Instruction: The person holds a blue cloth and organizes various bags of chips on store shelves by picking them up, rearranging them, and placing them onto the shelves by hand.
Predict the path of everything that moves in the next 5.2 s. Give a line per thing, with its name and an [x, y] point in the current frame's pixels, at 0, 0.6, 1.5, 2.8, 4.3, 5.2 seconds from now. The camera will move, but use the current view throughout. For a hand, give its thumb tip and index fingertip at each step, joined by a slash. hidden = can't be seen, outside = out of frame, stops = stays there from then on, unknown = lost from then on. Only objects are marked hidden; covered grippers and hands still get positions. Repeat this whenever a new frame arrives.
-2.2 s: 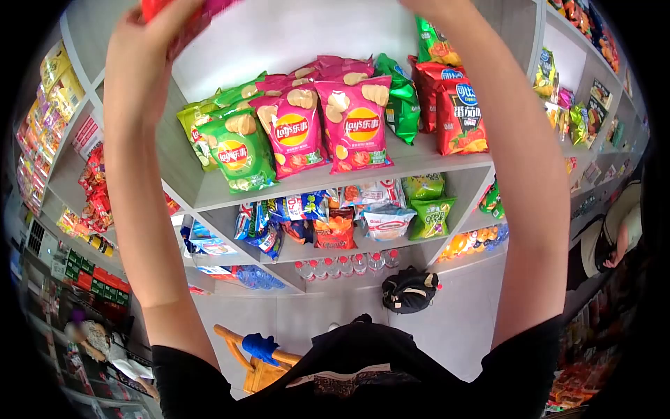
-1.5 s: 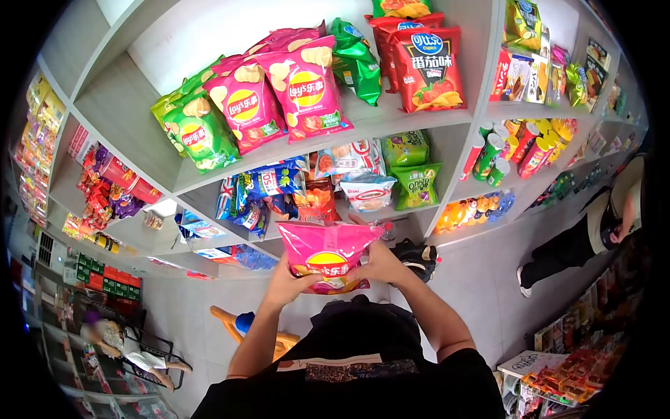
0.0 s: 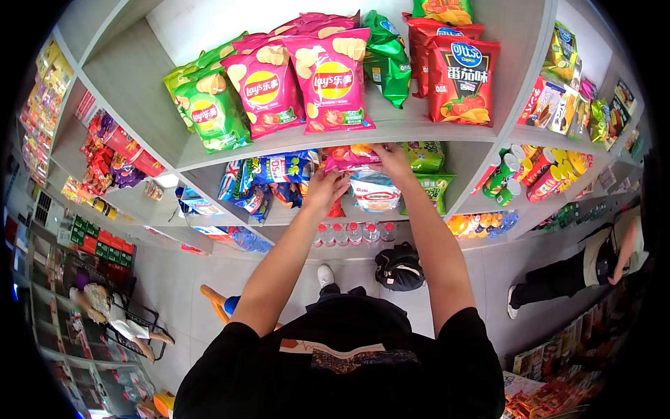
pink Lay's tomato chip bag: [352, 156] [348, 157] [349, 157] [386, 155] [431, 162] [432, 162]
left hand: [337, 171]/[337, 168] [332, 173]/[336, 172] [329, 175]/[329, 174] [359, 169]/[358, 166] [417, 183]/[407, 177] [388, 215]/[391, 215]
right hand: [372, 142]/[374, 142] [367, 150]/[381, 143] [364, 158]/[375, 145] [403, 165]/[414, 154] [448, 175]/[456, 166] [450, 191]/[461, 181]

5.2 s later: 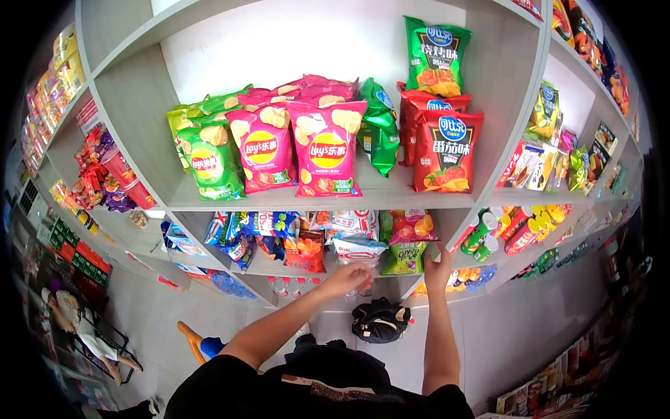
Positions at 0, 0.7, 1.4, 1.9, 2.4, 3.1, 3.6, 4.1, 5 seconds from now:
pink Lay's tomato chip bag: [412, 225] [409, 223] [415, 232] [340, 265] [213, 82] [218, 86] [204, 80] [198, 88] [160, 74]
left hand: [368, 275]/[371, 275] [399, 262]/[395, 251] [397, 275]/[397, 268] [317, 271]/[321, 261] [160, 98]/[175, 100] [177, 99]/[177, 100] [167, 92]/[171, 90] [164, 98]/[164, 99] outside
right hand: [428, 252]/[439, 243] [421, 231]/[432, 229] [434, 247]/[436, 248] [393, 290]/[397, 280] [258, 51]/[264, 52] [250, 59]/[263, 53] [233, 62]/[243, 55] [232, 62]/[240, 58] outside

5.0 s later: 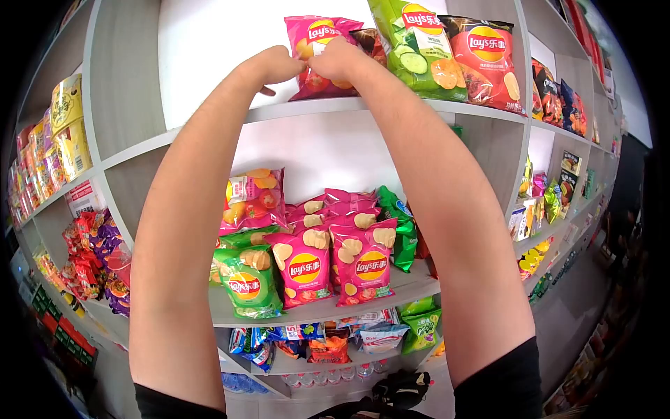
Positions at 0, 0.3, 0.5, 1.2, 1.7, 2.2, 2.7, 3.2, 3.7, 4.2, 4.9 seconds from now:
pink Lay's tomato chip bag: [249, 199] [249, 199] [249, 199] [249, 199] [249, 199] [249, 199] [249, 199] [236, 214] [210, 196] [213, 185] [211, 205]
pink Lay's tomato chip bag: [320, 50] [325, 67] [318, 71] [286, 67] [268, 207] [333, 180] [324, 165] [317, 162] [312, 162] [305, 168] [308, 168]
left hand: [308, 67]/[290, 67] [318, 75]/[303, 73] [311, 61]/[301, 72] [272, 39]/[269, 51] [259, 286]/[217, 223] [316, 201]/[309, 197] [294, 178]/[280, 168] [200, 216]/[203, 227] [174, 177]/[181, 171] [183, 148]/[194, 146] [228, 185]/[206, 176]
right hand: [313, 67]/[326, 57] [307, 69]/[317, 65] [311, 62]/[325, 60] [308, 30]/[316, 24] [358, 255]/[360, 216] [364, 201]/[375, 175] [350, 174]/[361, 157] [341, 171]/[351, 158] [335, 174]/[344, 161] stops

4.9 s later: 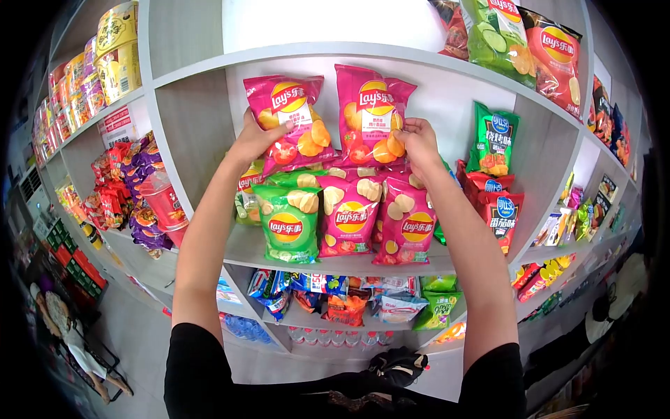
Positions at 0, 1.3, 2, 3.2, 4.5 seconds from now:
pink Lay's tomato chip bag: [291, 120] [420, 156] stops
green Lay's cucumber chip bag: [498, 37] [498, 37] [504, 32] [545, 169] [437, 123]
left hand: [290, 118]/[264, 109] [215, 120]/[219, 117] [485, 32]/[460, 21] [540, 214]/[513, 170] [425, 147]/[413, 124]
right hand: [395, 131]/[404, 121] [424, 141]/[435, 130] [521, 62]/[533, 66] [565, 218]/[566, 195] [450, 151]/[458, 145]

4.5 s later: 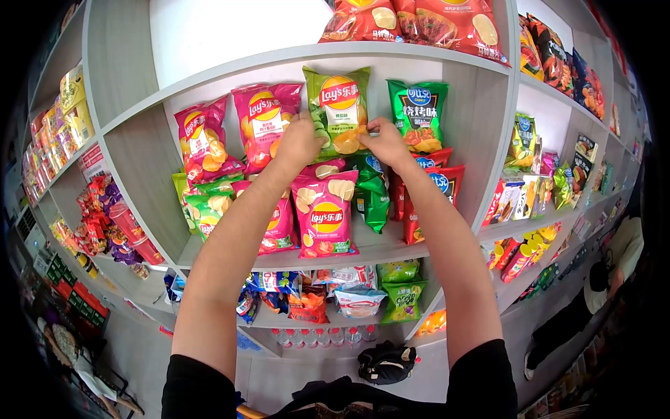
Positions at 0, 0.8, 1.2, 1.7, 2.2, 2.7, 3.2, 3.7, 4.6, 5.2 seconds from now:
red and black Lay's chip bag: [361, 21] [359, 17] [358, 15] [355, 19] [357, 15] [419, 169] [427, 113] [427, 119] [430, 152] [430, 152]
red and black Lay's chip bag: [459, 23] [459, 23] [459, 23] [459, 23] [459, 23] [459, 23] [459, 23] [459, 23] [470, 20] [500, 115]
left hand: [324, 138]/[309, 119] [300, 22]/[290, 18] [338, 21]/[317, 21] [348, 16]/[332, 33] outside/[313, 6] [396, 217]/[377, 180] [422, 145]/[404, 122] [431, 156]/[412, 134] [436, 36]/[421, 25] unknown
right hand: [357, 136]/[370, 128] [412, 16]/[412, 18] [374, 18]/[393, 10] [372, 20]/[385, 21] outside [448, 216]/[462, 177] [453, 140]/[461, 123] [459, 147]/[465, 130] [502, 45]/[511, 33] unknown

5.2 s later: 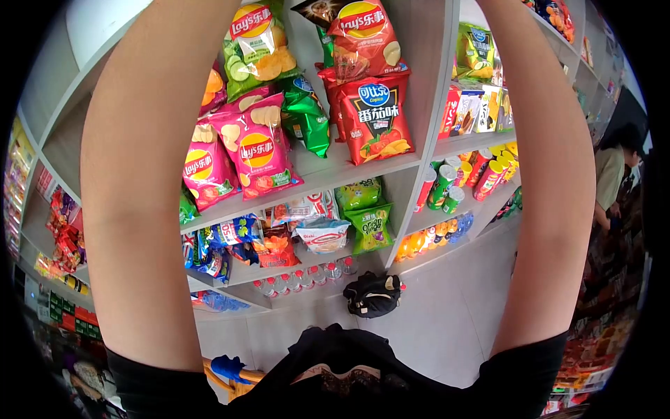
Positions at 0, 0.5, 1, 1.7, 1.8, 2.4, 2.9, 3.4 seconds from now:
red and black Lay's chip bag: outside [451, 104] [383, 247] [348, 205] [336, 206] [318, 205] hidden hidden

